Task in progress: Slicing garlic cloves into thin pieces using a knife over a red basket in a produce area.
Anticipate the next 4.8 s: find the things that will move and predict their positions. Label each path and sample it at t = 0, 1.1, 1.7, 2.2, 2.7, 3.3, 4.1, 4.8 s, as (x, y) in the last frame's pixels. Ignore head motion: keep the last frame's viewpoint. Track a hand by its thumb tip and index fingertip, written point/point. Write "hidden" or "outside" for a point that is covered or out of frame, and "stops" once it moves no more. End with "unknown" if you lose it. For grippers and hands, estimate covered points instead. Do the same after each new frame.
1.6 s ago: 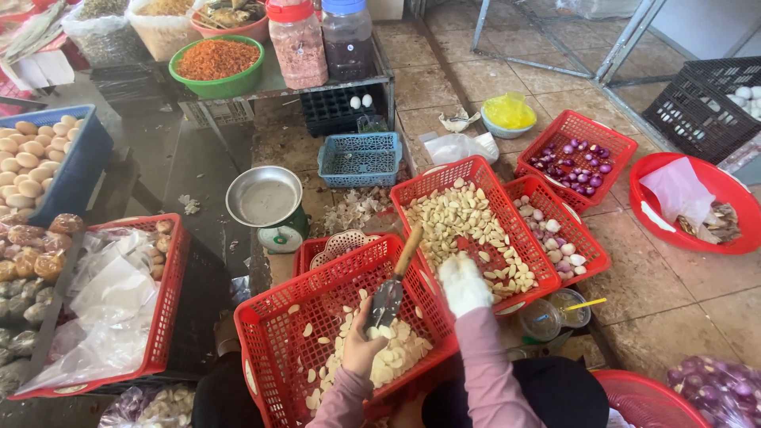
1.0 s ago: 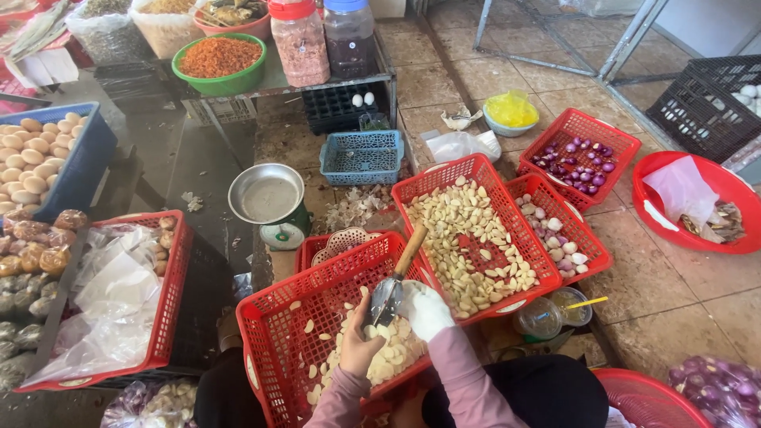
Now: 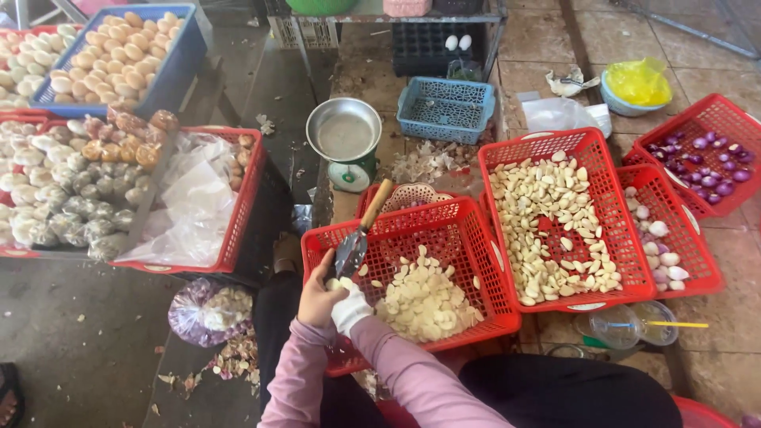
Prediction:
wooden-handled slicer knife: (357, 238) (439, 260) (450, 261) (424, 246) (419, 245) (422, 241) (414, 244) (458, 264)
peeled garlic clove: (345, 283) (428, 284) (438, 286) hidden hidden hidden hidden hidden
left hand: (352, 295)/(334, 249) (413, 299)/(416, 256) (420, 302)/(425, 258) (400, 291)/(399, 251) (399, 288)/(393, 250) (399, 288)/(395, 250) (397, 294)/(386, 252) (437, 310)/(432, 262)
right hand: (335, 287)/(331, 289) (439, 264)/(429, 265) (448, 264)/(441, 268) (532, 261)/(528, 243) (593, 260)/(604, 247) (595, 251)/(595, 254) (551, 265)/(564, 267) (451, 281)/(447, 267)

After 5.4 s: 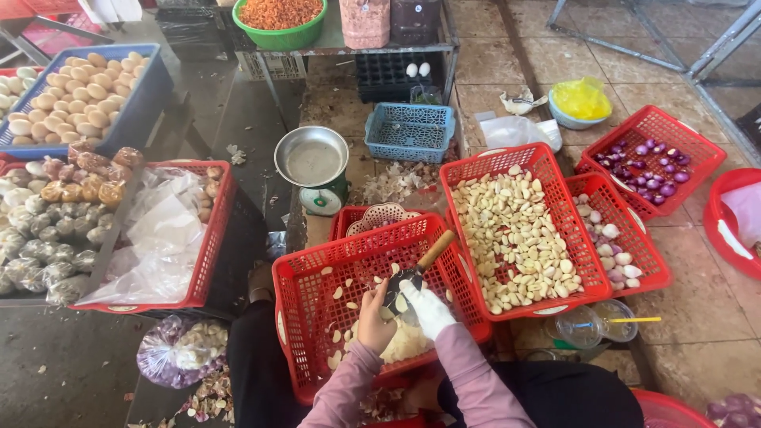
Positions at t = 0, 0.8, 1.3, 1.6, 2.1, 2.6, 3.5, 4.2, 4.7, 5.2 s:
wooden-handled slicer knife: (413, 276) (413, 274) (412, 275) (413, 275) (388, 265) (406, 266) (425, 271) (418, 274) stops
left hand: (387, 321)/(388, 280) (389, 320)/(387, 274) (389, 321)/(388, 276) (389, 320)/(389, 276) (366, 312)/(363, 273) (384, 316)/(379, 272) (393, 316)/(399, 273) stops
right hand: (408, 283)/(401, 297) (394, 288)/(404, 284) (404, 276)/(410, 287) (405, 277)/(408, 294) (496, 271)/(494, 258) (495, 267)/(495, 254) (420, 287)/(415, 283) (420, 274)/(417, 285) (416, 290)/(408, 277) (423, 276)/(408, 285)

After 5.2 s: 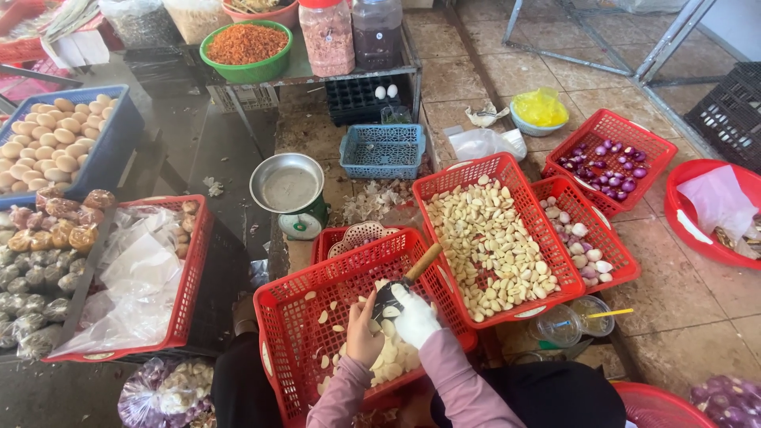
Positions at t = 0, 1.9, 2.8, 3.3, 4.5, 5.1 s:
wooden-handled slicer knife: (400, 287) (356, 278) (381, 281) (397, 280) stops
left hand: (373, 331)/(375, 291) (340, 328)/(330, 290) (366, 333)/(358, 289) (374, 329)/(374, 287) (374, 334)/(373, 291) (383, 332)/(368, 283)
right hand: (399, 286)/(387, 297) (489, 274)/(491, 270) (458, 245)/(458, 237) (406, 290)/(398, 287) (398, 283)/(392, 282) (381, 307)/(394, 321)

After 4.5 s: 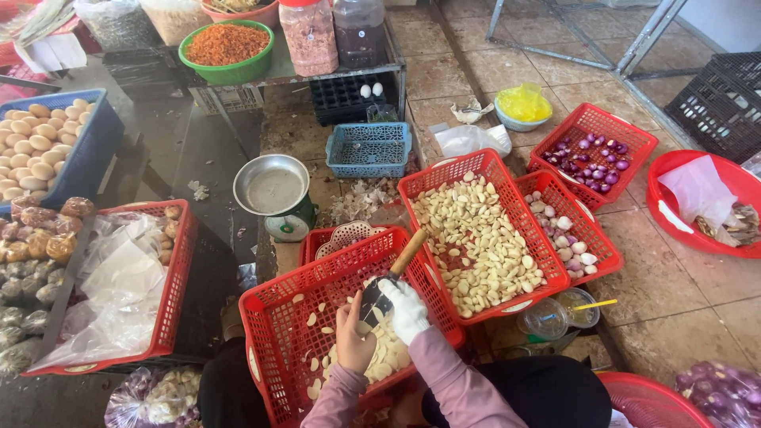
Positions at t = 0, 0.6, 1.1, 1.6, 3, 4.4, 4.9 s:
wooden-handled slicer knife: (385, 282) (383, 278) (354, 280) (364, 285) (392, 286) stops
left hand: (363, 336)/(361, 292) (371, 333)/(355, 285) (359, 328)/(335, 290) (366, 333)/(345, 292) (376, 329)/(369, 288) (385, 333)/(372, 290) (376, 331)/(368, 291)
right hand: (385, 283)/(379, 282) (368, 309)/(382, 322) (452, 270)/(447, 264) (461, 277)/(462, 292) (394, 285)/(388, 300) (403, 288)/(394, 281) (394, 285)/(386, 289)

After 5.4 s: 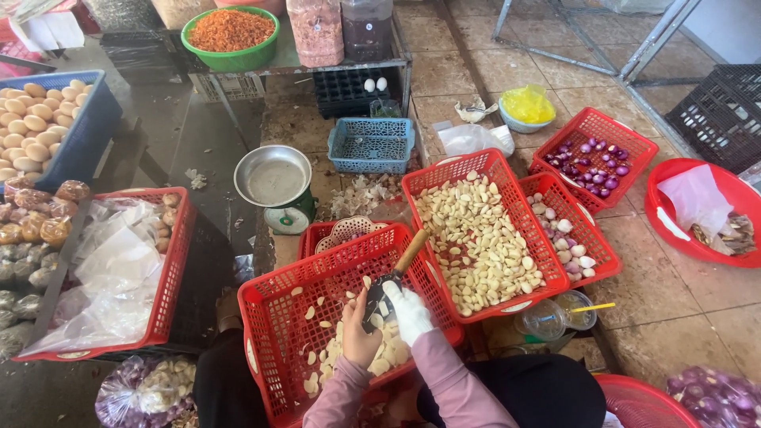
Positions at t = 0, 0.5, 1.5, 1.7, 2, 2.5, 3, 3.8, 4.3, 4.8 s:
wooden-handled slicer knife: (389, 279) (393, 282) (360, 273) (360, 274) (352, 273) (347, 273) (355, 273) (356, 272) (389, 283) (382, 283)
left hand: (372, 329)/(366, 288) (372, 330)/(368, 287) (348, 325)/(335, 285) (348, 325)/(335, 285) (343, 324)/(329, 285) (339, 324)/(324, 284) (347, 327)/(331, 285) (346, 328)/(332, 284) (372, 335)/(364, 289) (367, 334)/(360, 289)
right hand: (391, 284)/(384, 293) (395, 285)/(389, 293) (442, 256)/(449, 264) (446, 266)/(450, 276) (493, 250)/(498, 251) (441, 227)/(438, 227) (482, 250)/(470, 233) (448, 246)/(450, 244) (381, 313)/(388, 288) (369, 295)/(376, 295)

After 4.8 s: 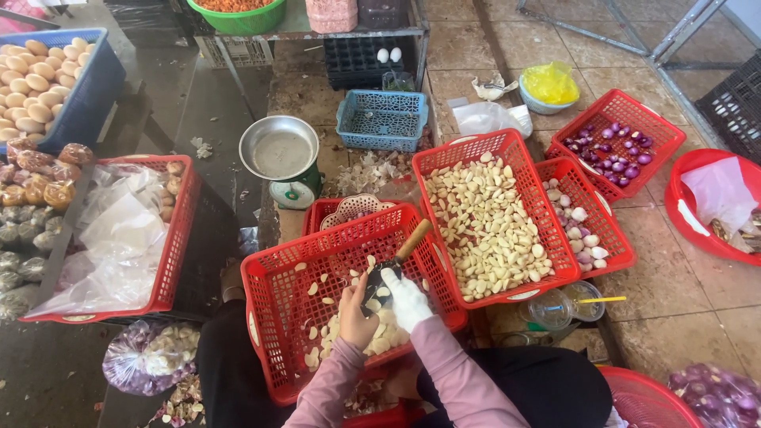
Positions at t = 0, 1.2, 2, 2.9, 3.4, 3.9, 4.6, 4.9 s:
wooden-handled slicer knife: (389, 266) (386, 266) (373, 255) (399, 266) (399, 268) (395, 269) (373, 257) (384, 258)
left hand: (372, 316)/(367, 271) (366, 313)/(364, 270) (359, 308)/(349, 266) (379, 311)/(376, 270) (377, 311)/(378, 270) (372, 308)/(370, 270) (360, 303)/(348, 268) (372, 308)/(360, 265)
right hand: (376, 278)/(382, 278) (387, 270)/(387, 282) (476, 249)/(476, 238) (398, 268)/(392, 285) (402, 268)/(397, 272) (392, 279)/(395, 284) (516, 262)/(523, 265) (473, 250)/(467, 233)

